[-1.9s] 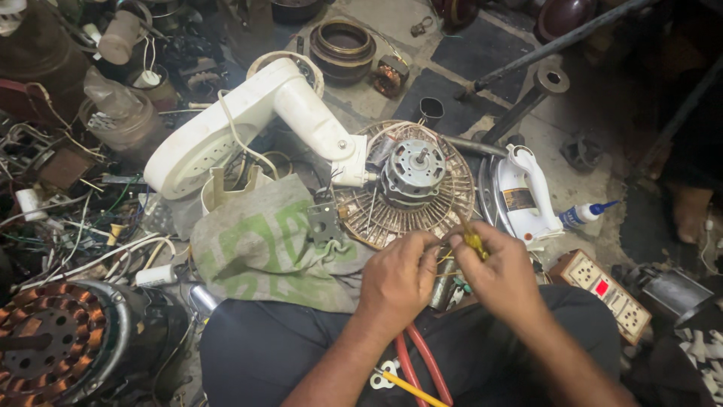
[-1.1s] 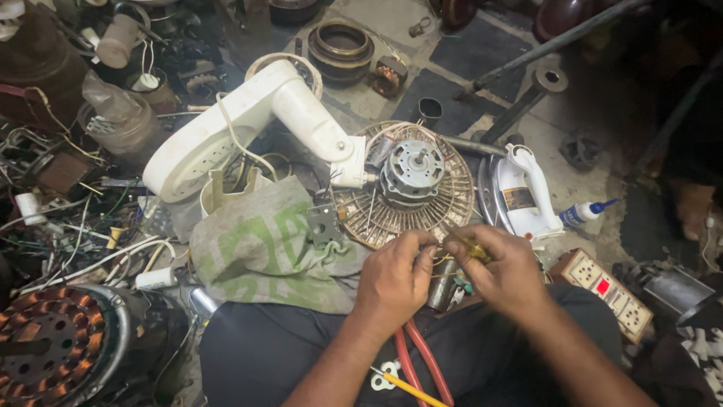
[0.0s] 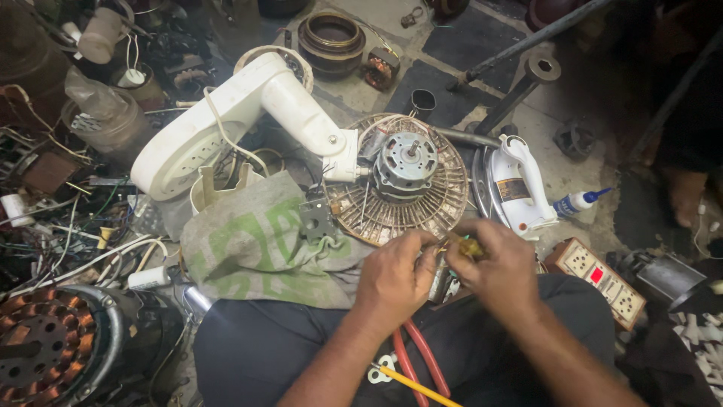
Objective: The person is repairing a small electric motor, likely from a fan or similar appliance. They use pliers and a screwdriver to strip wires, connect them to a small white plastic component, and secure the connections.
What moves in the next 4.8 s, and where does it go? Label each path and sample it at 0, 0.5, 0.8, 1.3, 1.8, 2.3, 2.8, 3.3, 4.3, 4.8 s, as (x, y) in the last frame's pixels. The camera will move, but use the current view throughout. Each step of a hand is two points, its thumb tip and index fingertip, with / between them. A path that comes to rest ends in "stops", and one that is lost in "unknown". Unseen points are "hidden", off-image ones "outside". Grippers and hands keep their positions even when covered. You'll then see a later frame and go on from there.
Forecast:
small yellow-handled tester screwdriver: (469, 246) (496, 231) (491, 232) (483, 238) (545, 240) (490, 247) (627, 308) (557, 305) (506, 277) (481, 264)
white three-pin plug base: hidden hidden hidden (583, 360) (583, 360) (583, 360) (583, 360) (558, 299) (403, 292) (450, 277)
white power cord with yellow wire ends: (438, 245) (438, 247) (442, 246) (440, 248) (436, 249) (435, 247) (413, 249) (436, 255) (412, 259) (388, 285)
left hand: (434, 250)/(430, 240) (434, 251)/(430, 243) (438, 252)/(431, 243) (437, 254)/(431, 249) (432, 246)/(426, 241) (429, 244)/(424, 245) (408, 224)/(402, 221) (440, 252)/(435, 251) (370, 259)/(387, 258) (342, 241)/(356, 249)
right hand: (449, 245)/(459, 228) (461, 248)/(454, 244) (459, 241)/(454, 237) (454, 238)/(454, 240) (503, 239)/(503, 224) (455, 251)/(455, 247) (590, 305)/(607, 283) (566, 296)/(524, 302) (418, 277)/(389, 288) (467, 261)/(459, 274)

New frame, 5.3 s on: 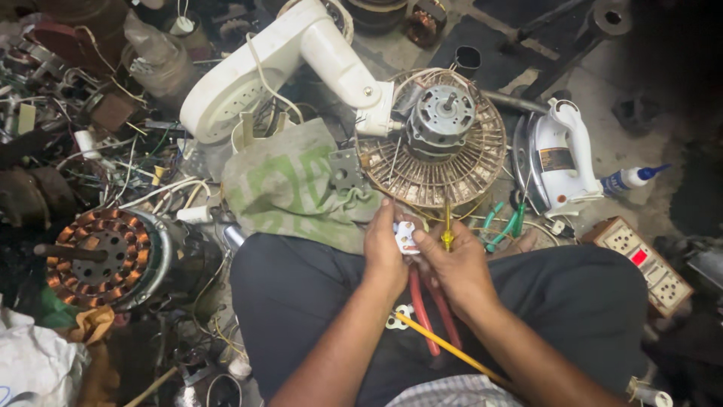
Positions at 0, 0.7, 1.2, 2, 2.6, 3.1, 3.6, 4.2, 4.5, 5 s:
small yellow-handled tester screwdriver: (447, 234) (473, 279) (453, 272) (455, 264) (448, 269) (451, 265) (453, 276) (461, 281) (466, 283) (453, 276)
white three-pin plug base: (407, 237) (405, 249) (406, 258) (405, 260) (406, 262) (408, 261) (406, 264) (408, 265) (408, 267) (414, 268)
white power cord with yellow wire ends: (420, 222) (432, 249) (434, 242) (430, 257) (432, 238) (434, 234) (435, 243) stops
left hand: (384, 199)/(401, 213) (395, 202)/(406, 224) (410, 212)/(419, 231) (407, 219)/(420, 233) (408, 220)/(421, 235) (408, 219)/(422, 235) (414, 217)/(420, 240) (414, 217)/(420, 240) (418, 219)/(425, 241) (424, 221)/(429, 243)
right hand: (423, 231)/(424, 237) (470, 287)/(460, 262) (464, 292)/(452, 266) (437, 268)/(445, 254) (422, 270)/(426, 265) (425, 272)/(427, 261) (462, 289)/(448, 259) (463, 296)/(450, 268) (465, 295)/(455, 271) (467, 291)/(458, 270)

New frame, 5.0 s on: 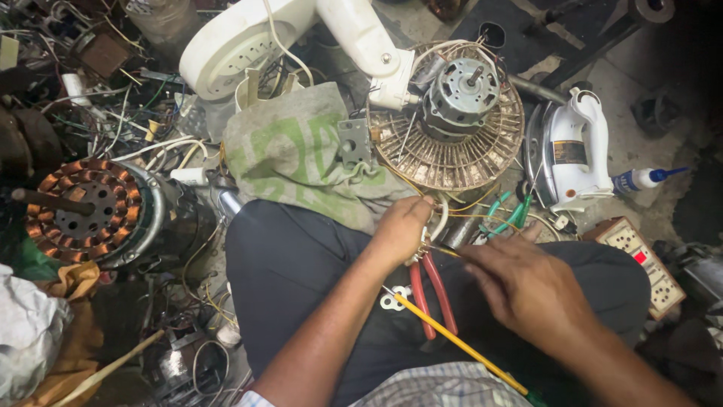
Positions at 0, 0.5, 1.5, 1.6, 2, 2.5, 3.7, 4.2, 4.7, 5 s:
small yellow-handled tester screwdriver: (461, 256) (461, 275) (474, 267) (478, 267) (476, 258) hidden (512, 266) hidden hidden hidden
white three-pin plug base: (421, 244) (436, 240) (436, 249) (438, 246) (435, 247) (410, 225) (505, 220) (494, 221) stops
white power cord with yellow wire ends: (441, 222) (453, 212) (452, 209) (454, 208) (457, 208) (394, 214) (452, 230) stops
left hand: (432, 197)/(433, 220) (431, 204)/(433, 218) (433, 212)/(433, 221) (432, 211)/(432, 221) (426, 208)/(433, 219) (374, 188)/(395, 204) (441, 194)/(448, 204) (451, 208)/(454, 218) (450, 213)/(455, 213) (453, 217)/(456, 216)
right hand: (475, 273)/(468, 250) (466, 250)/(470, 240) (441, 261)/(444, 254) (442, 265)/(448, 248) (443, 250)/(445, 245) (406, 247)/(419, 225) (489, 218)/(494, 208) (472, 214)/(474, 195) (472, 223)/(481, 194) (474, 215)/(475, 205)

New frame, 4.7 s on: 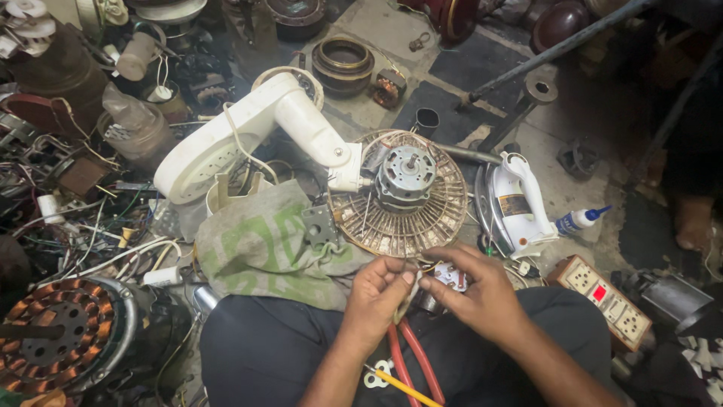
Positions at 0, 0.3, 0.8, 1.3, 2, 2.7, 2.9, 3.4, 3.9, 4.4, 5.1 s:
small yellow-handled tester screwdriver: hidden hidden (470, 309) (464, 306) (488, 305) (488, 307) (488, 306) (489, 315) (474, 312) (490, 283) (483, 304)
white three-pin plug base: (450, 277) (448, 280) (445, 259) (441, 259) (451, 275) (450, 274) (449, 274) (479, 280) (470, 284) (470, 282) (475, 276)
white power cord with yellow wire ends: (410, 294) (410, 293) (412, 286) (413, 285) (419, 265) (403, 263) (401, 263) (404, 263) (409, 266) (409, 268) (426, 270)
left hand: (409, 275)/(414, 274) (412, 278)/(415, 277) (404, 264)/(404, 262) (432, 274)/(423, 271) (428, 288)/(427, 276) (424, 302)/(435, 277) (425, 300)/(435, 276) (420, 290)/(418, 278) (418, 294)/(414, 284) (420, 295)/(413, 284) (425, 280)/(425, 279)
right hand: (426, 282)/(430, 256) (427, 275)/(427, 266) (442, 277)/(439, 240) (436, 276)/(448, 235) (458, 287)/(453, 259) (458, 291)/(455, 259) (459, 292)/(454, 259) (484, 266)/(478, 260) (447, 287)/(438, 276) (447, 287)/(441, 278) (452, 272)/(448, 267)

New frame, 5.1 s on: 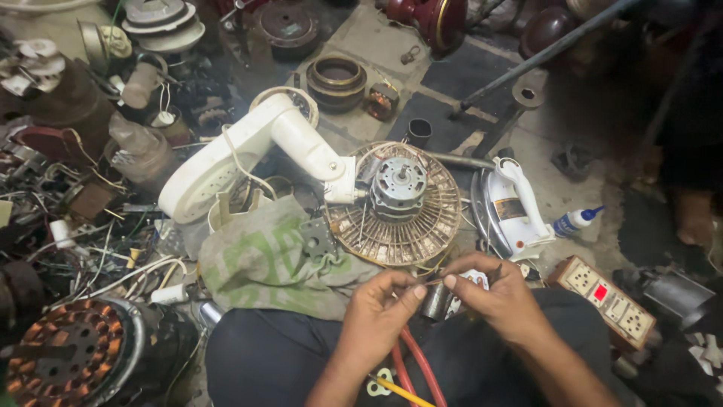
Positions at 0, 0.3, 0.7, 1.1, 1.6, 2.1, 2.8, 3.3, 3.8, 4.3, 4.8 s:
white three-pin plug base: (471, 283) (452, 277) (456, 272) (452, 276) (450, 278) (452, 277) (452, 277) (480, 288) (466, 281) (458, 286) (453, 284)
white power cord with yellow wire ends: (423, 279) (421, 276) (416, 271) (404, 269) (401, 269) (398, 268) (397, 268) (401, 268) (423, 277) (399, 292) (400, 284)
left hand: (421, 289)/(421, 288) (424, 286)/(420, 275) (435, 300)/(437, 287) (435, 302)/(438, 288) (434, 306)/(438, 289) (434, 307)/(440, 291) (433, 311)/(437, 294) (424, 306)/(427, 296) (421, 285)/(418, 280) (392, 263)/(398, 274) (397, 269)/(399, 272)
right hand: (448, 280)/(444, 275) (459, 290)/(442, 258) (462, 298)/(450, 251) (457, 301)/(445, 252) (452, 305)/(445, 258) (460, 306)/(450, 257) (457, 306)/(446, 255) (467, 295)/(450, 262) (437, 285)/(431, 275) (427, 284)/(443, 234) (421, 267)/(421, 263)

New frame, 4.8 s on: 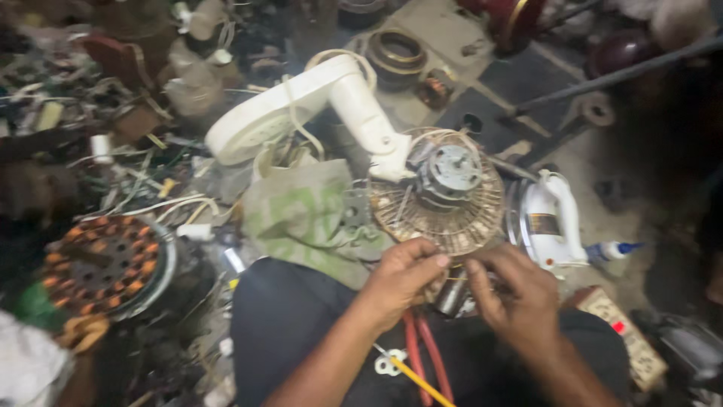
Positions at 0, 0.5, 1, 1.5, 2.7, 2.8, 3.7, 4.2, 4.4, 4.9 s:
small yellow-handled tester screwdriver: hidden hidden hidden (481, 310) (529, 286) (529, 286) (531, 290) (526, 288) (526, 288) (524, 293)
white three-pin plug base: (499, 284) (494, 281) (488, 278) (465, 259) (480, 256) (480, 255) (481, 256) (478, 256) stops
white power cord with yellow wire ends: (442, 274) (434, 282) (435, 283) (440, 281) (465, 265) stops
left hand: (440, 259)/(439, 262) (436, 254)/(437, 257) (434, 257)/(437, 258) (439, 256)/(436, 252) (461, 270)/(462, 258) stops
right hand: (470, 262)/(471, 258) (467, 268)/(476, 244) (457, 271)/(460, 259) (472, 270)/(460, 245) (476, 280)/(485, 240) (476, 280)/(486, 240) (475, 283)/(491, 247) (473, 282)/(488, 247) stops

